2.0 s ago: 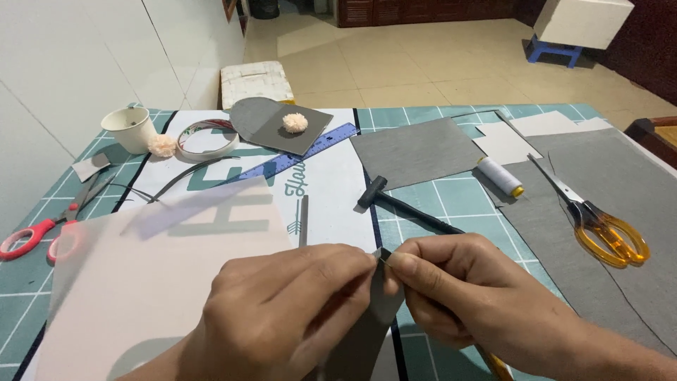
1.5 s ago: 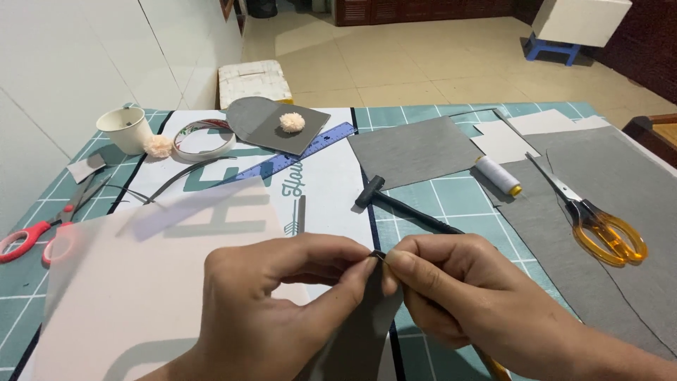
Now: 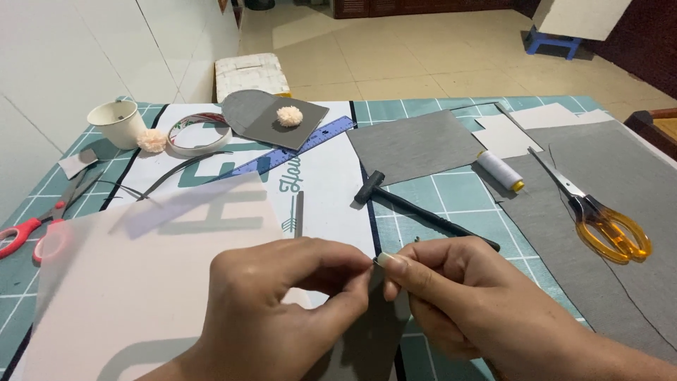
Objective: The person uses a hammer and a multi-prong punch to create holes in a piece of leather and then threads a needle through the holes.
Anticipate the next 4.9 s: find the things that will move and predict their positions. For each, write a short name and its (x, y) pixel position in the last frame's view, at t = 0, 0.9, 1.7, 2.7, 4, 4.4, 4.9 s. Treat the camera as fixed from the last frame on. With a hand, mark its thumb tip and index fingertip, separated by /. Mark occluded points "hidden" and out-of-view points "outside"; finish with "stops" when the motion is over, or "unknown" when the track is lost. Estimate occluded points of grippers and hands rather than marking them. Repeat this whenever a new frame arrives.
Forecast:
dark gray rectangular leather piece: (370, 330) (369, 309) (346, 319) (360, 337) (346, 320) (352, 321) (352, 317)
sewing needle: hidden hidden (373, 258) (363, 248) (381, 258) stops
left hand: (370, 274)/(371, 266) (379, 315)/(375, 292) (356, 259)/(350, 235) (369, 281)/(372, 264) (359, 255)/(360, 234) stops
right hand: (386, 259)/(387, 300) (382, 267)/(388, 311) (397, 235)/(378, 286) (386, 257)/(385, 295) (393, 261)/(379, 295) (394, 259)/(396, 302) (397, 256)/(408, 301)

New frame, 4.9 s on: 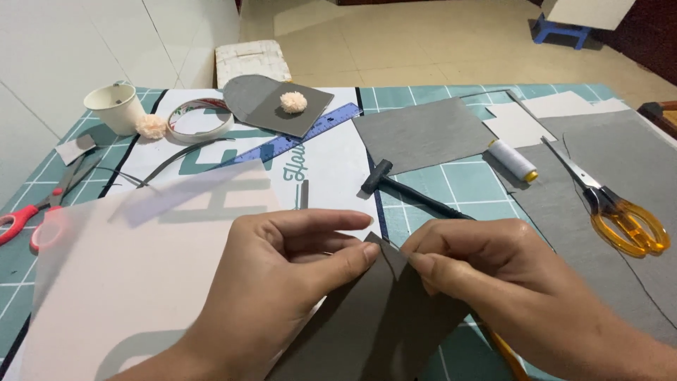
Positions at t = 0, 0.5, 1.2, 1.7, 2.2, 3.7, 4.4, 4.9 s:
dark gray rectangular leather piece: (370, 315) (383, 317) (387, 287) (388, 328) (386, 338) (382, 326) (380, 333) (379, 331)
sewing needle: (400, 251) hidden hidden (405, 255) (393, 269) (396, 267) stops
left hand: (379, 251)/(377, 225) (404, 283)/(395, 216) (369, 253)/(347, 290) (380, 299)/(354, 322) (385, 304)/(378, 324) (375, 259)/(380, 276) (381, 273)/(379, 291) (386, 280)/(385, 277)
right hand: (416, 251)/(427, 299) (423, 237)/(417, 284) (445, 208)/(451, 246) (423, 259)/(418, 301) (411, 275)/(426, 319) stops

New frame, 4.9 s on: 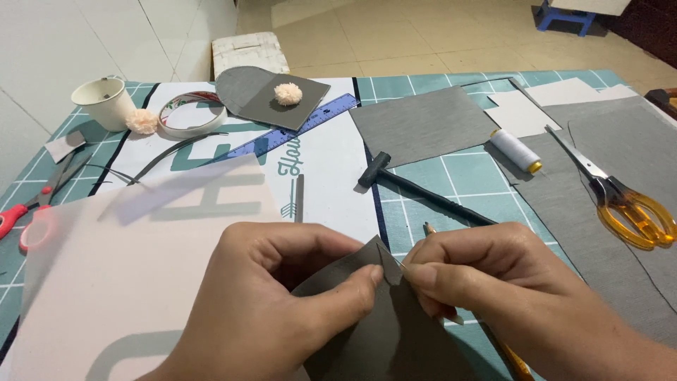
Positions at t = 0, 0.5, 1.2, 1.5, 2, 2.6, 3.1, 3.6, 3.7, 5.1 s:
dark gray rectangular leather piece: (376, 330) (372, 319) (369, 318) (368, 318) (369, 318) (332, 289) (339, 312) (341, 315) stops
sewing needle: (397, 261) (395, 250) (393, 247) (392, 247) (384, 242) (391, 232) (394, 239) (394, 244) (394, 244) (395, 250)
left hand: (383, 277)/(381, 273) (404, 227)/(401, 220) (411, 189)/(414, 180) (395, 210)/(401, 202) (364, 251)/(370, 239) (342, 212)/(342, 212) (365, 239)/(366, 240) (369, 246)/(372, 240) stops
right hand: (407, 266)/(429, 320) (409, 261)/(425, 314) (413, 256)/(419, 305) (410, 257)/(413, 303) (401, 250)/(392, 296) (407, 235)/(416, 287) (411, 243)/(418, 292) (415, 250)/(421, 299) (416, 251)/(422, 300) (413, 260)/(419, 304)

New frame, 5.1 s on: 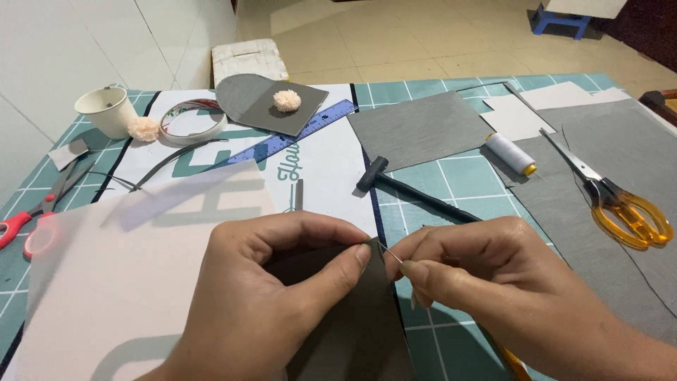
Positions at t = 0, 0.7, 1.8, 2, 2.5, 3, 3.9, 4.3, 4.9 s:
dark gray rectangular leather piece: (344, 321) (343, 322) (358, 332) (360, 334) (355, 327) (355, 324) (363, 325) (369, 329) (352, 326)
sewing needle: (392, 254) (393, 256) (392, 263) (392, 264) (390, 253) (393, 254) (393, 255) (393, 256) (385, 241)
left hand: (368, 253)/(371, 245) (371, 255)/(372, 248) (371, 264)/(377, 262) (373, 265)/(380, 270) (377, 257)/(376, 254) (368, 254)/(376, 240) (376, 258)/(377, 247) (370, 263)/(378, 255) (366, 246)/(365, 242)
right hand: (411, 264)/(417, 308) (410, 267)/(413, 309) (408, 268)/(410, 317) (406, 268)/(396, 312) (402, 257)/(374, 290) (405, 263)/(415, 312) (406, 266)/(408, 311) (403, 266)/(398, 311) (394, 250)/(371, 282)

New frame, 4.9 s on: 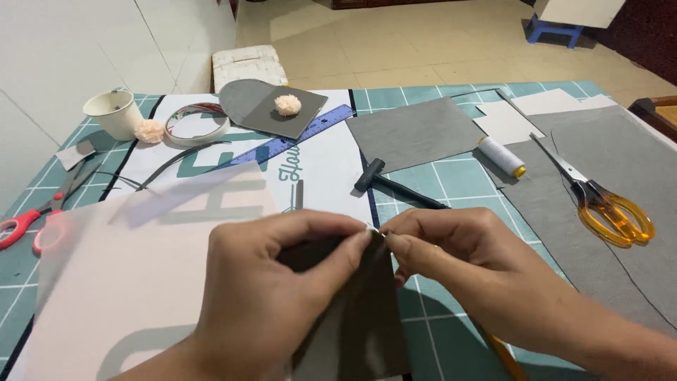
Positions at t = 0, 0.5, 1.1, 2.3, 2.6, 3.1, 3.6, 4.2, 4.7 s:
dark gray rectangular leather piece: (351, 312) (361, 306) (358, 304) (358, 303) (358, 303) (364, 306) (374, 313) (351, 307) (350, 306)
sewing needle: (382, 234) (386, 238) (387, 244) (392, 248) (392, 249) (392, 249) (380, 238) (385, 245) (383, 246)
left hand: (364, 238)/(363, 235) (366, 236)/(369, 227) (372, 231)/(378, 219) (383, 226)/(391, 211) (379, 230)/(387, 217) (386, 231)/(394, 219) (377, 256)/(379, 245) (365, 241)/(372, 233) (367, 243)/(368, 240)
right hand: (390, 242)/(368, 273) (396, 248)/(390, 287) (398, 248)/(409, 291) (400, 241)/(409, 282) (403, 245)/(409, 285) (392, 243)/(398, 283) (395, 245)/(408, 290) (396, 257)/(401, 294) (393, 259)/(403, 297)

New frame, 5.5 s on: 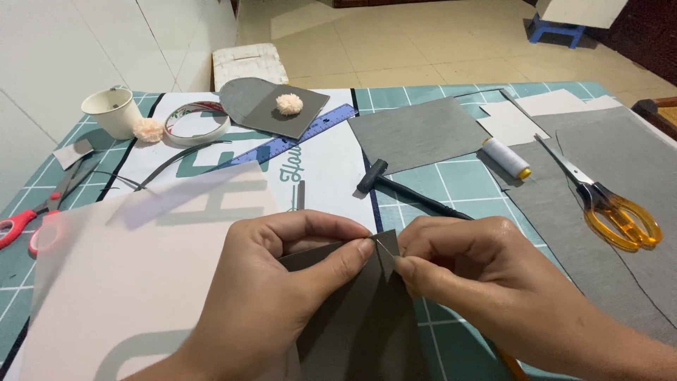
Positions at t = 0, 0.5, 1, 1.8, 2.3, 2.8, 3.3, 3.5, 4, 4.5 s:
dark gray rectangular leather piece: (354, 312) (362, 312) (377, 319) (353, 306) (362, 317) (363, 316) (368, 316) (372, 317) (377, 319) (358, 306)
left hand: (371, 246)/(373, 242) (375, 256)/(377, 247) (375, 270)/(384, 251) (364, 239)/(363, 238) (370, 251)/(373, 247) (370, 250)/(371, 246) (375, 256)/(376, 247) (368, 261)/(376, 249) (372, 257)/(374, 243) (359, 240)/(365, 235)
right hand: (396, 259)/(412, 303) (399, 256)/(409, 295) (404, 251)/(395, 293) (398, 260)/(389, 296) (399, 258)/(414, 301) (402, 256)/(404, 298) (398, 260)/(413, 300) (399, 261)/(397, 296) (394, 250)/(377, 284) (394, 259)/(419, 301)

